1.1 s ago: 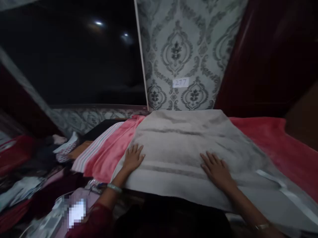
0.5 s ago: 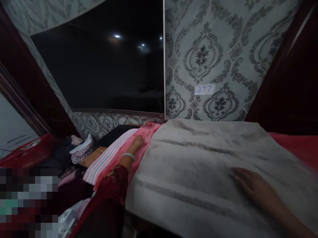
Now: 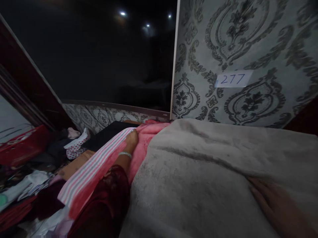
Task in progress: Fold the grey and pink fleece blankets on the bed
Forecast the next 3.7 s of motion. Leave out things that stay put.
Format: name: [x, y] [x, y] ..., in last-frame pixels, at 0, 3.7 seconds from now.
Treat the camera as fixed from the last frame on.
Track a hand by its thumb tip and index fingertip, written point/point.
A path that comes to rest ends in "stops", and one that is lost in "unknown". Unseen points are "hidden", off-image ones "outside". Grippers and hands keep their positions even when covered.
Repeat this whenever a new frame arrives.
grey fleece blanket: [219, 180] [212, 180]
left hand: [139, 132]/[137, 132] [163, 120]/[163, 119]
right hand: [250, 187]/[242, 178] outside

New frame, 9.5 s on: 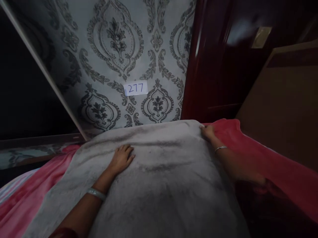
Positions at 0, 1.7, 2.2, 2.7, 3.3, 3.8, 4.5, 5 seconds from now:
grey fleece blanket: [149, 178] [166, 200] [164, 206] [164, 206] [160, 203] [152, 204] [147, 206] [150, 204]
left hand: [132, 155]/[133, 150] [78, 196]/[79, 183] outside outside/[48, 237] [98, 189]/[100, 189] [92, 180]/[93, 182] [76, 186]/[73, 195] [79, 187]/[77, 195]
right hand: [200, 127]/[201, 130] [218, 162]/[215, 153] [224, 225]/[213, 197] [255, 206]/[239, 189] [189, 169]/[188, 166] [186, 168]/[183, 162] [184, 168]/[181, 165] [193, 161]/[191, 161]

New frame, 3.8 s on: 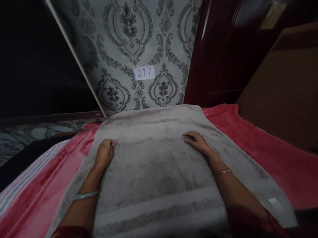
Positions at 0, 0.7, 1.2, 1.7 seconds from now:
left hand: [113, 144]/[114, 146] [106, 142]/[104, 149] [108, 144]/[106, 150] [113, 149]/[109, 153]
right hand: [185, 140]/[182, 136] [183, 140]/[181, 138] [190, 134]/[189, 134] [195, 139]/[191, 136]

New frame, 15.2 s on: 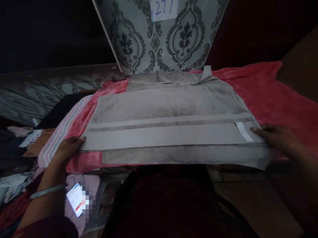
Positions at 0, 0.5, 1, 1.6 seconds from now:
grey fleece blanket: [174, 119] [180, 120] [174, 120] [168, 123]
left hand: [85, 138]/[83, 144] [85, 140]/[83, 146] [104, 127]/[106, 120] [143, 119]/[144, 109]

